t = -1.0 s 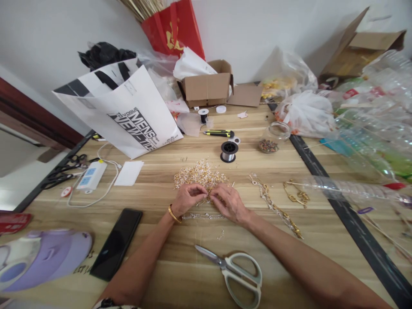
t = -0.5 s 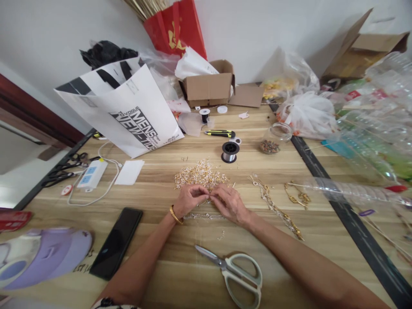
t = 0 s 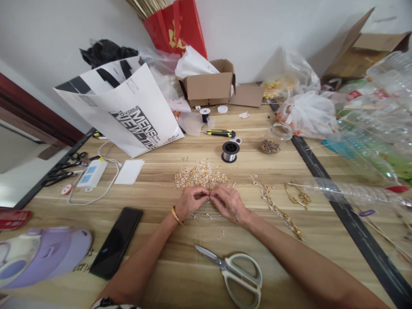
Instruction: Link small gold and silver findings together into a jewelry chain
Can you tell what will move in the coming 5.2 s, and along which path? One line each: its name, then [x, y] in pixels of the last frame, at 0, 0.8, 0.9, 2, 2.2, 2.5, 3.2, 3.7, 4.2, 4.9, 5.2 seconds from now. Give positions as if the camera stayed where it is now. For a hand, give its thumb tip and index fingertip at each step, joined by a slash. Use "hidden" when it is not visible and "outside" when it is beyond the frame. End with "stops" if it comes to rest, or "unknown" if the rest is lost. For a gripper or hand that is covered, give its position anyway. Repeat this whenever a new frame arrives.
short gold and silver chain piece: [210, 197] [211, 196] [211, 196] [210, 196] [210, 196] [210, 196] [211, 196] [211, 196] [211, 196] [211, 195] [216, 188]
right hand: [212, 198]/[210, 199] [213, 198]/[212, 198] [213, 198]/[212, 198] [213, 198]/[212, 200] [213, 198]/[213, 200] [213, 198]/[212, 200] [213, 199]/[212, 199] [213, 199]/[212, 200] [213, 199]/[212, 200] [214, 197]/[213, 198] [220, 188]/[219, 190]

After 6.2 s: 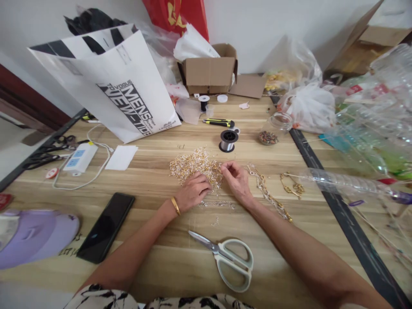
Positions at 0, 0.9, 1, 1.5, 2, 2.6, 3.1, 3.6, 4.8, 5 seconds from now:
left hand: [211, 189]/[212, 192] [208, 185]/[207, 186] [207, 186]/[206, 187] [206, 189]/[206, 192] [202, 184]/[201, 185] [201, 182]/[201, 185] [201, 183]/[201, 185] [199, 181]/[202, 182] [204, 181]/[203, 183] [204, 180]/[203, 183]

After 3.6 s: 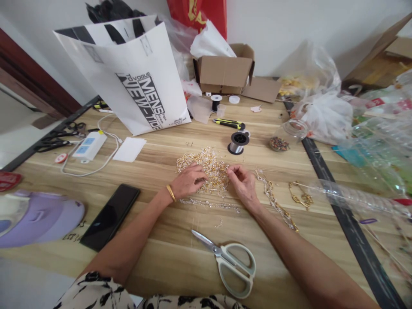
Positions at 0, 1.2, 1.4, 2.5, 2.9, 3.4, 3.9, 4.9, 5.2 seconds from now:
short gold and silver chain piece: [227, 172] [227, 171] [226, 171] [223, 174] [222, 174] [215, 179] stops
left hand: [206, 181]/[208, 183] [211, 181]/[209, 183] [211, 180]/[209, 183] [212, 180]/[211, 181] [212, 180]/[211, 178] [215, 180]/[211, 177] [212, 175]/[208, 172] [215, 181]/[213, 177] [216, 182]/[213, 177]
right hand: [228, 171]/[228, 174] [229, 171]/[228, 173] [228, 171]/[228, 173] [225, 176]/[224, 179] [225, 175]/[224, 178] [219, 181]/[216, 182] stops

